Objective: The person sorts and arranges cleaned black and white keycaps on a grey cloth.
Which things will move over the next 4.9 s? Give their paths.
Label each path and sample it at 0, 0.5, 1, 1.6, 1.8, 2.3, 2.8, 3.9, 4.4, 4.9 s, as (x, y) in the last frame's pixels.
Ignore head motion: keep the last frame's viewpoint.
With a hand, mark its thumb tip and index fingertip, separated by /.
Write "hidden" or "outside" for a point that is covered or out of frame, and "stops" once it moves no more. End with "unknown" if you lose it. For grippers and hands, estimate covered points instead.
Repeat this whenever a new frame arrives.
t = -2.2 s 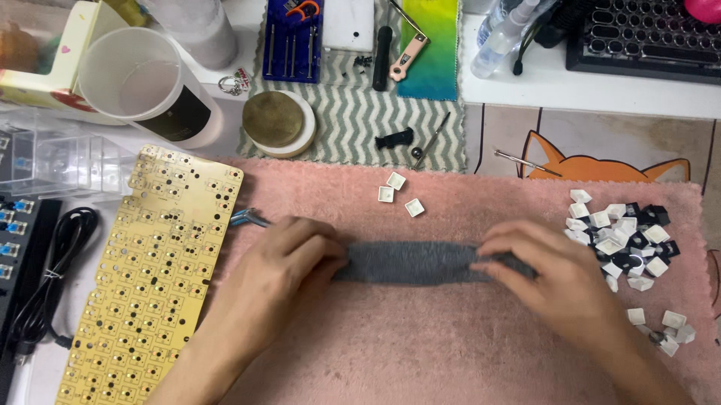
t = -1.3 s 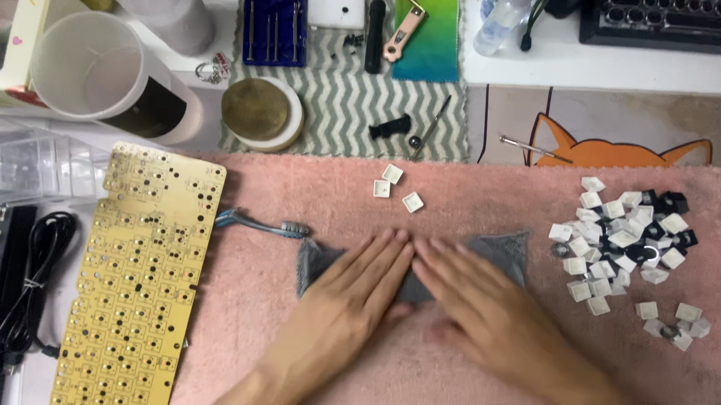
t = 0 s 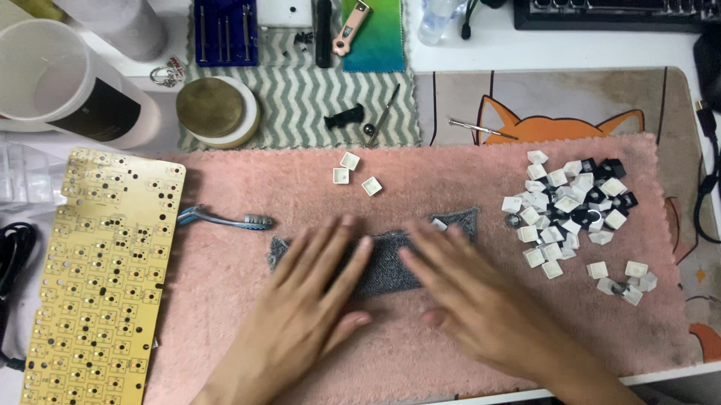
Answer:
grey cloth: (381, 261) (381, 268) (388, 168) (329, 169) (333, 166) (318, 132) (369, 81) (419, 248) stops
white spacebar keycap: hidden hidden hidden hidden hidden (253, 113) (265, 140) (272, 115) stops
left hand: (373, 316)/(365, 237) (289, 295)/(313, 257) (266, 197)/(309, 153) (306, 162)/(295, 149) (305, 172)/(291, 161) (183, 140)/(248, 155) (242, 179)/(222, 141) (245, 149)/(258, 151) (234, 152)/(239, 142) (233, 151)/(241, 146)
right hand: (421, 318)/(402, 248) (470, 274)/(441, 258) (452, 168)/(455, 130) (337, 163)/(299, 112) (360, 145)/(329, 125) (336, 48)/(311, 65) outside/(382, 3) (343, 145)/(325, 117) (270, 172)/(263, 145) (277, 159)/(271, 145)

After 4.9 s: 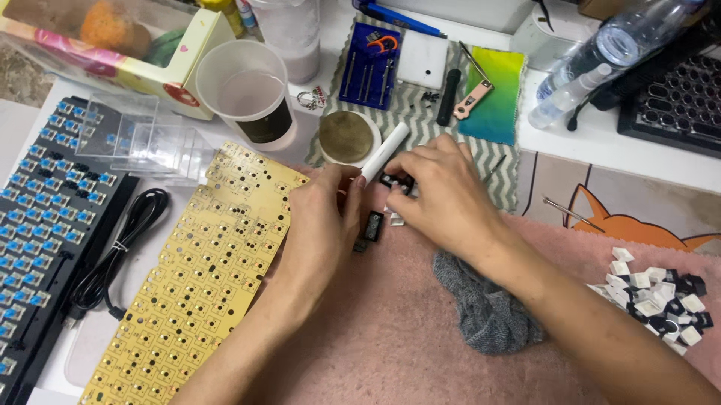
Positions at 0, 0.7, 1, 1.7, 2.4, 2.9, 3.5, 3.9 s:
left hand: (361, 179)/(365, 175) (360, 191)/(354, 179) (373, 196)/(371, 175) (388, 205)/(379, 196) (368, 211)/(358, 222) (389, 216)/(384, 187) (394, 211)/(383, 188) (391, 217)/(390, 205)
right hand: (392, 194)/(388, 180) (386, 171)/(391, 164) (408, 161)/(400, 157) (403, 167)/(403, 161) (432, 188)/(429, 174) (398, 204)/(387, 181) (438, 164)/(432, 147) (481, 195)/(496, 197)

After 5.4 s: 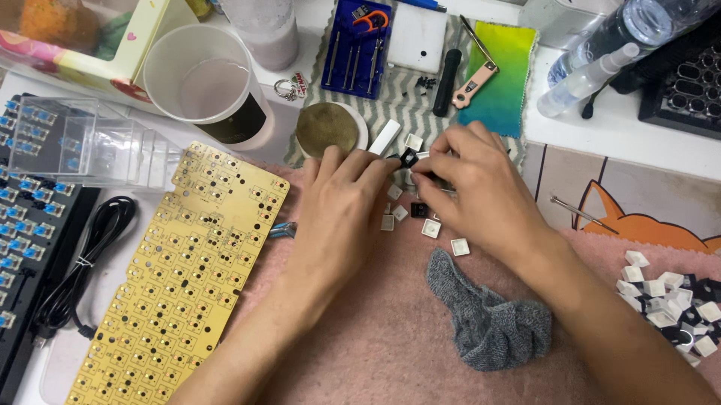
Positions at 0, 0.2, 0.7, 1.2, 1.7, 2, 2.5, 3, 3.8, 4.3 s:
left hand: (400, 188)/(394, 161) (389, 187)/(395, 163) (385, 196)/(382, 183) (360, 237)/(383, 217) (368, 223)/(369, 219) (400, 245)/(385, 242) (377, 223)/(379, 215) (386, 226)/(393, 187) (395, 224)/(390, 203) (360, 221)/(393, 199)
right hand: (416, 181)/(413, 165) (408, 181)/(403, 174) (412, 173)/(414, 156) (423, 155)/(426, 147) (411, 149)/(404, 134) (411, 144)/(404, 145) (430, 139)/(430, 123) (421, 148)/(414, 134) (465, 201)/(454, 180) (449, 168)/(444, 155)

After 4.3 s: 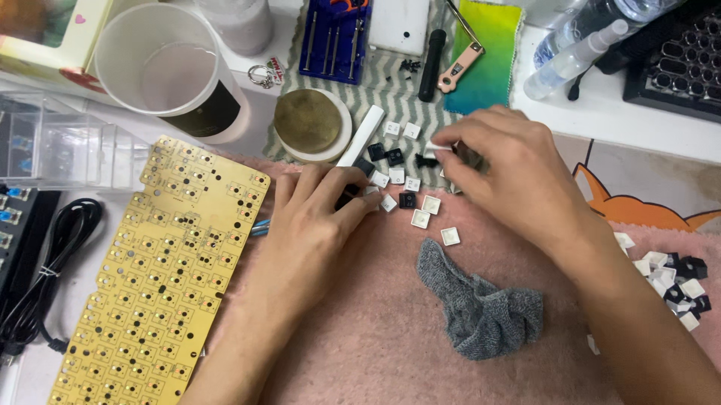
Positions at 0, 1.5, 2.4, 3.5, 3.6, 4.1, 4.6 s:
left hand: (346, 215)/(379, 190) (375, 202)/(382, 191) (421, 243)/(410, 229) (431, 215)/(419, 201) (435, 228)/(409, 212) (425, 227)/(418, 217) (428, 215)/(424, 203)
right hand: (436, 156)/(431, 143) (462, 159)/(453, 148) (428, 143)/(429, 132) (446, 140)/(442, 134) (447, 170)/(438, 162) (443, 190)/(433, 175) (448, 160)/(447, 154)

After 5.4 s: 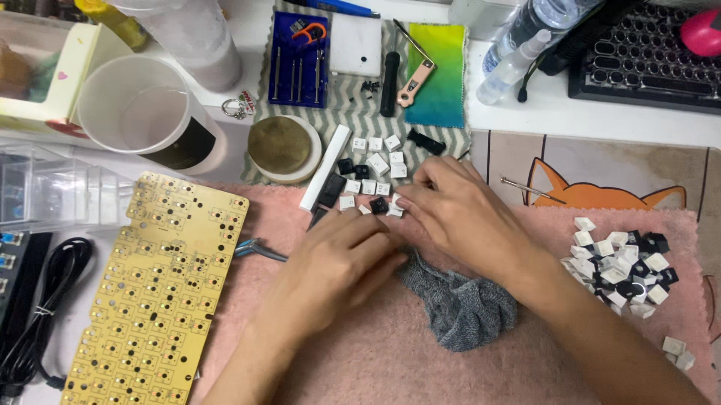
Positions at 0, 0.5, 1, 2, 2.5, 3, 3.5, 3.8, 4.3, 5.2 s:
grey cloth: (462, 304) (469, 315) (477, 336) (477, 356) (476, 361) (481, 354) outside outside (590, 371) (446, 384)
white keycap: (398, 205) (402, 214) (406, 217) (396, 215) stops
left hand: (403, 254)/(393, 246) (425, 284)/(437, 262) (427, 322)/(413, 316) (452, 355)/(437, 350) (462, 396)/(474, 339) (431, 354)/(426, 342) outside outside/(508, 404) (475, 383)/(472, 384) (384, 307)/(373, 300)
right hand: (404, 210)/(395, 192) (467, 286)/(448, 259) (419, 231)/(408, 207) (439, 307)/(417, 280) (508, 378)/(492, 356) (540, 385)/(521, 353) outside/(534, 335) outside/(534, 391) (684, 374)/(667, 350) (500, 322)/(504, 296)

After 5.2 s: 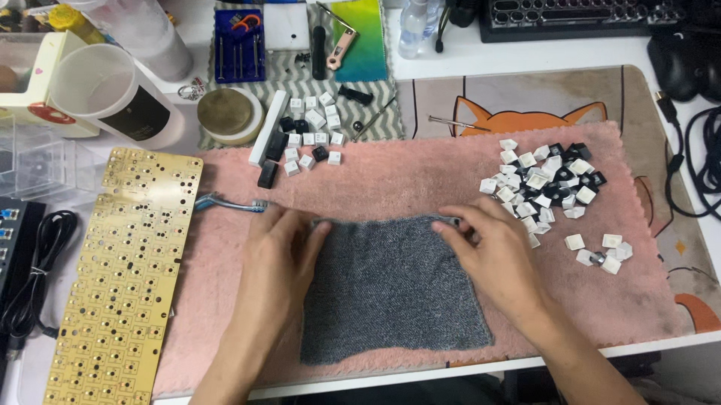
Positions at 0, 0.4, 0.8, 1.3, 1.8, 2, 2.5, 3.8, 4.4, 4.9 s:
grey cloth: (392, 289) (382, 274) (382, 271) (376, 270) (382, 269) (379, 266) (385, 270) stops
left hand: (326, 227)/(318, 225) (309, 216)/(301, 216) (305, 213)/(284, 215) (309, 273)/(293, 274) (300, 270)/(299, 258) (288, 265)/(292, 261) (288, 254)/(278, 259) (333, 291)/(335, 277) (339, 286)/(342, 283) (300, 278)/(304, 270)
right hand: (439, 235)/(441, 212) (448, 213)/(449, 206) (453, 209)/(458, 194) (441, 260)/(465, 260) (450, 253)/(462, 246) (457, 254)/(463, 246) (498, 239)/(532, 212) (501, 214)/(516, 195) (499, 214)/(519, 207) (502, 222)/(516, 204)

